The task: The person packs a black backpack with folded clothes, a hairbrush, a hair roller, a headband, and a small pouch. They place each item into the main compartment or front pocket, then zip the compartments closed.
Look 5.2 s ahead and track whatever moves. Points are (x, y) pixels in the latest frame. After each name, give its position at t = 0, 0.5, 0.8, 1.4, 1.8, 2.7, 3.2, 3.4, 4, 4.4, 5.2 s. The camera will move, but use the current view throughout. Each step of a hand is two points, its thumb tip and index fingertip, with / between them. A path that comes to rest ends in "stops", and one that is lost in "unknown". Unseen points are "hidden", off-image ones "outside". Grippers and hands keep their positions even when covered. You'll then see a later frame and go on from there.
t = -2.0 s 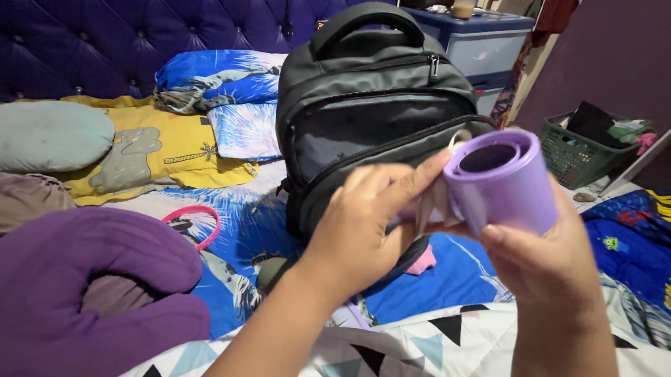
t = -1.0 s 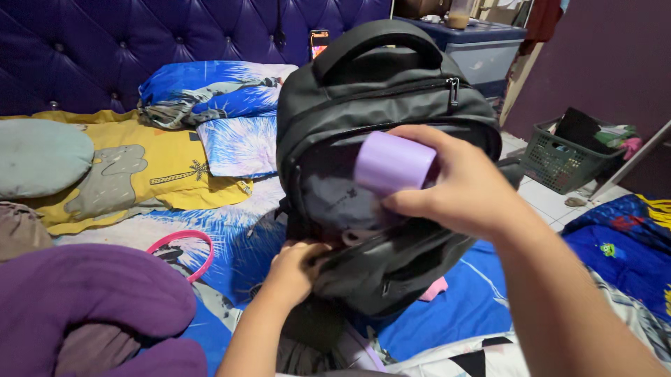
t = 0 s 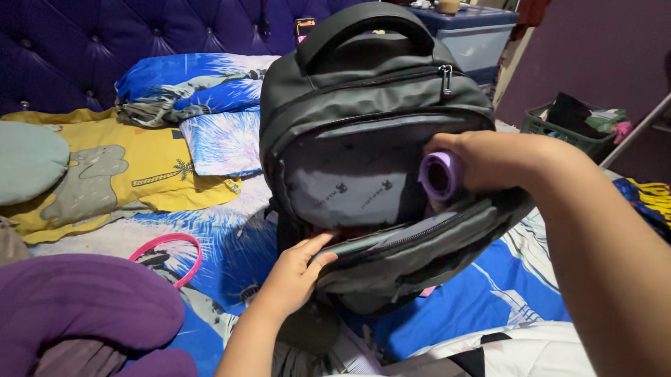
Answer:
black backpack: (380, 162) (382, 163) (378, 158) (377, 170) (383, 168) (374, 177) (369, 173) (372, 172) (378, 183) stops
lilac handheld fan with strap: (443, 180) (438, 187) (441, 183) (422, 183) (392, 152) (358, 210) (347, 226) (343, 231) (355, 240) stops
olive green zip case: (309, 331) (309, 331) (309, 331) (309, 331) (309, 331) (309, 331) (309, 331) (309, 331) (309, 331) (309, 331) (270, 319)
left hand: (334, 256)/(333, 235) (335, 255)/(336, 232) (335, 263)/(345, 247) (348, 276)/(349, 260) (349, 268)/(341, 256) (333, 259)/(333, 242) (332, 258)/(324, 220) (331, 257)/(319, 203) (267, 252)/(266, 221) (227, 290)/(232, 279) (267, 310)/(249, 301)
right hand: (454, 202)/(422, 156) (451, 212)/(422, 165) (454, 213)/(420, 167) (439, 208)/(401, 160) (402, 168)/(403, 122) (361, 237)/(363, 185) (347, 243)/(345, 205) (343, 248)/(346, 212) (329, 214)/(349, 194) (202, 316)/(219, 284) (294, 329)/(310, 298)

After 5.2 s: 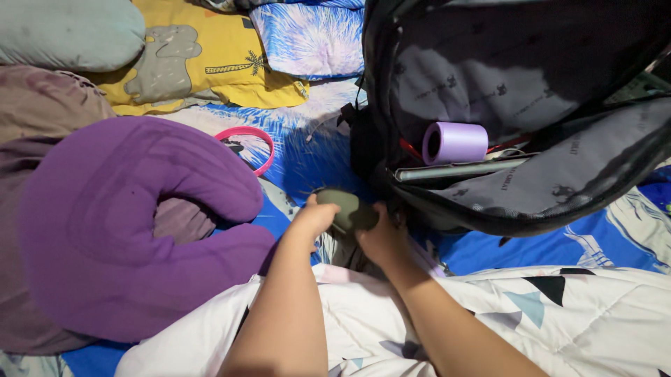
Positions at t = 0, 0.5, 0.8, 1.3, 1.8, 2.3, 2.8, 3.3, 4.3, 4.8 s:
black backpack: (514, 89) (514, 89) (514, 89) (514, 89) (490, 75) (473, 63) (458, 67) (449, 64) (458, 77) (471, 66)
olive green zip case: (347, 209) (301, 182) (429, 149) outside outside outside (652, 42) (607, 51) (560, 96) (544, 111)
left hand: (337, 205)/(316, 196) (266, 152)/(293, 156) (298, 104)/(336, 93) (562, 102)/(562, 84) (559, 128)/(549, 122) (505, 107)/(515, 100) (487, 85)/(500, 74) (470, 90)/(488, 67) (481, 119)/(485, 84) (486, 98)/(487, 87)
right hand: (357, 228)/(375, 204) (321, 234)/(307, 202) (388, 191)/(460, 108) outside outside outside (643, 80)/outside (625, 85)/(604, 17) (536, 124)/(506, 107) (582, 42)/(588, 0)

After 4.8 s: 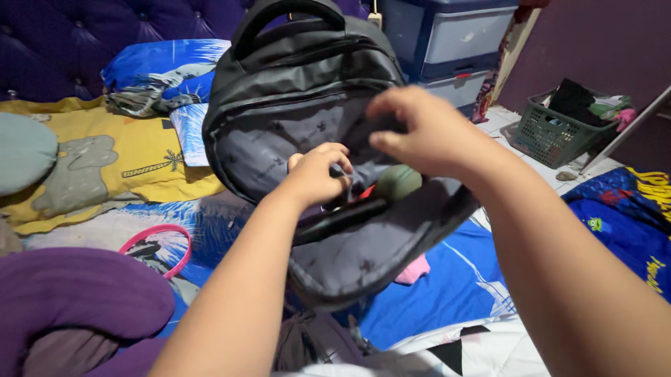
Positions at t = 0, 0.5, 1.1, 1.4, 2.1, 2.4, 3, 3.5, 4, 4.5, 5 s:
lilac comb: hidden hidden (300, 309) (312, 318) (280, 338) (255, 324) (416, 124) (370, 127) (378, 129) (358, 144) (380, 139)
left hand: (346, 183)/(345, 173) (214, 228)/(231, 224) (287, 304)/(296, 304) (298, 308)/(305, 308) (250, 306)/(257, 308) (181, 296)/(186, 289) (250, 225)/(268, 212) (341, 205)/(347, 191) (365, 203)/(358, 192) (355, 202)/(352, 195) (353, 215)/(354, 209)
right hand: (373, 146)/(371, 114) (204, 278)/(197, 245) (301, 345)/(299, 336) (307, 370)/(334, 326) outside/(307, 335) (289, 363)/(287, 318) (501, 140)/(499, 83) (402, 97)/(389, 77) (400, 100)/(391, 78) (367, 110)/(354, 97) (396, 106)/(386, 101)

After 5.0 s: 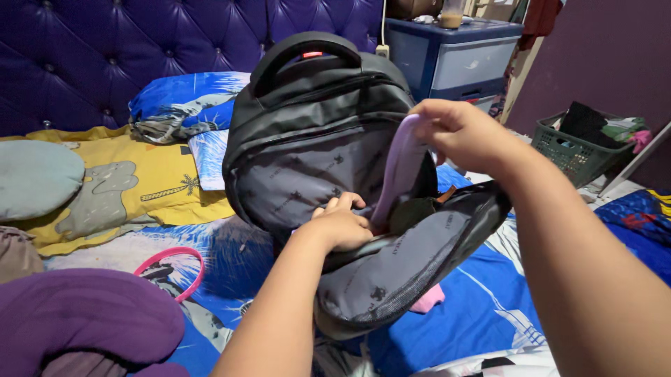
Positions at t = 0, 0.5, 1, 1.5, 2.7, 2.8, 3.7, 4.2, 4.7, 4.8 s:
lilac comb: (398, 170) (376, 181) (364, 212) (377, 213) stops
pink polka-dot headband: (171, 273) (171, 273) (171, 273) (171, 273) (171, 273) (170, 278) (172, 250) (208, 187) (377, 193) (373, 196)
left hand: (371, 241)/(372, 235) (373, 233)/(368, 222) (376, 231)/(366, 203) (291, 221)/(306, 208) (122, 311)/(107, 316) (124, 311)/(109, 317) (132, 254)/(153, 248) (179, 227)/(195, 203) (331, 230)/(327, 210) (329, 231)/(326, 212)
right hand: (413, 139)/(403, 134) (384, 147)/(372, 141) (382, 206)/(364, 199) (291, 173)/(285, 131) (193, 276)/(199, 270) (191, 281)/(199, 273) (193, 264)/(199, 225) (259, 235)/(249, 173) (426, 181)/(423, 164) (423, 189)/(422, 173)

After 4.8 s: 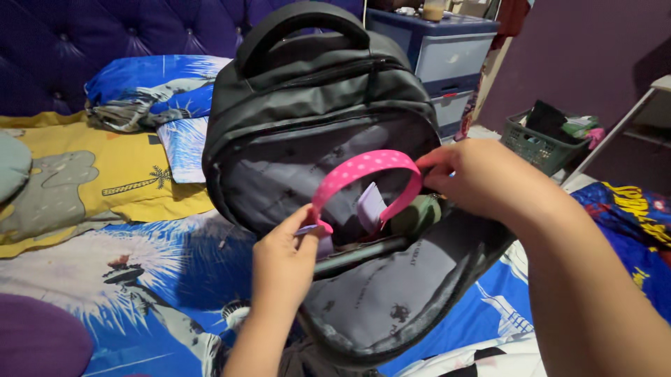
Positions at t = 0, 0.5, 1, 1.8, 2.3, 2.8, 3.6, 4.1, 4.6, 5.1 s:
black backpack: (335, 180) (335, 180) (335, 180) (335, 180) (335, 180) (335, 180) (337, 199) (335, 191) (341, 187) (341, 178)
pink polka-dot headband: (367, 188) (362, 199) (343, 206) (348, 196) stops
rolled pink socks: hidden hidden (417, 288) (417, 288) (417, 288) (417, 288) (406, 291) (462, 268) (524, 157) (391, 140)
left hand: (320, 227)/(316, 206) (314, 220)/(301, 222) (317, 238)/(287, 247) (577, 258)/(570, 224) (460, 291)/(451, 282) (415, 257)/(409, 271) (408, 236)/(408, 258) (417, 260)/(406, 253) (378, 299)/(336, 280) (357, 269)/(306, 251)
right hand: (421, 181)/(419, 164) (419, 169)/(416, 151) (417, 179)/(421, 148) (544, 165)/(549, 134) (490, 257)/(487, 246) (421, 265)/(424, 253) (405, 296)/(425, 280) (478, 269)/(482, 256) (537, 190)/(596, 144) (417, 138)/(431, 108)

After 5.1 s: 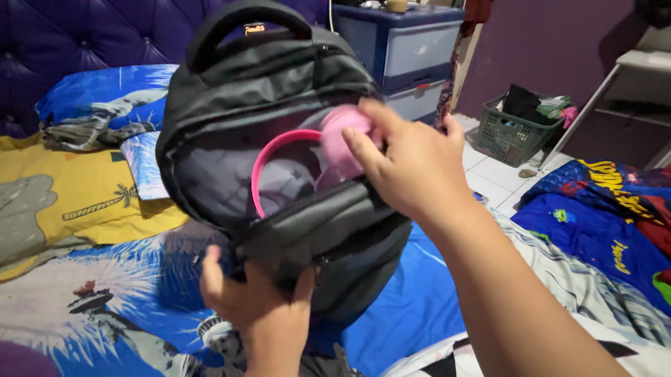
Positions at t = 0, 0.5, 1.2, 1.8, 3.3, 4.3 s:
black backpack: (288, 178) (297, 180) (295, 176) (304, 186) (306, 192) (305, 199)
rolled pink socks: (346, 136) (275, 211) hidden hidden hidden hidden
left hand: (316, 268)/(261, 255) (276, 263)/(266, 263) (280, 220)/(231, 184) (338, 193)/(330, 149) (326, 205)/(321, 159) (322, 202)/(320, 155)
right hand: (358, 132)/(372, 101) (453, 150)/(437, 162) (384, 120)/(401, 140) (402, 212)/(391, 213) (398, 130)/(375, 144) (396, 212)/(384, 215)

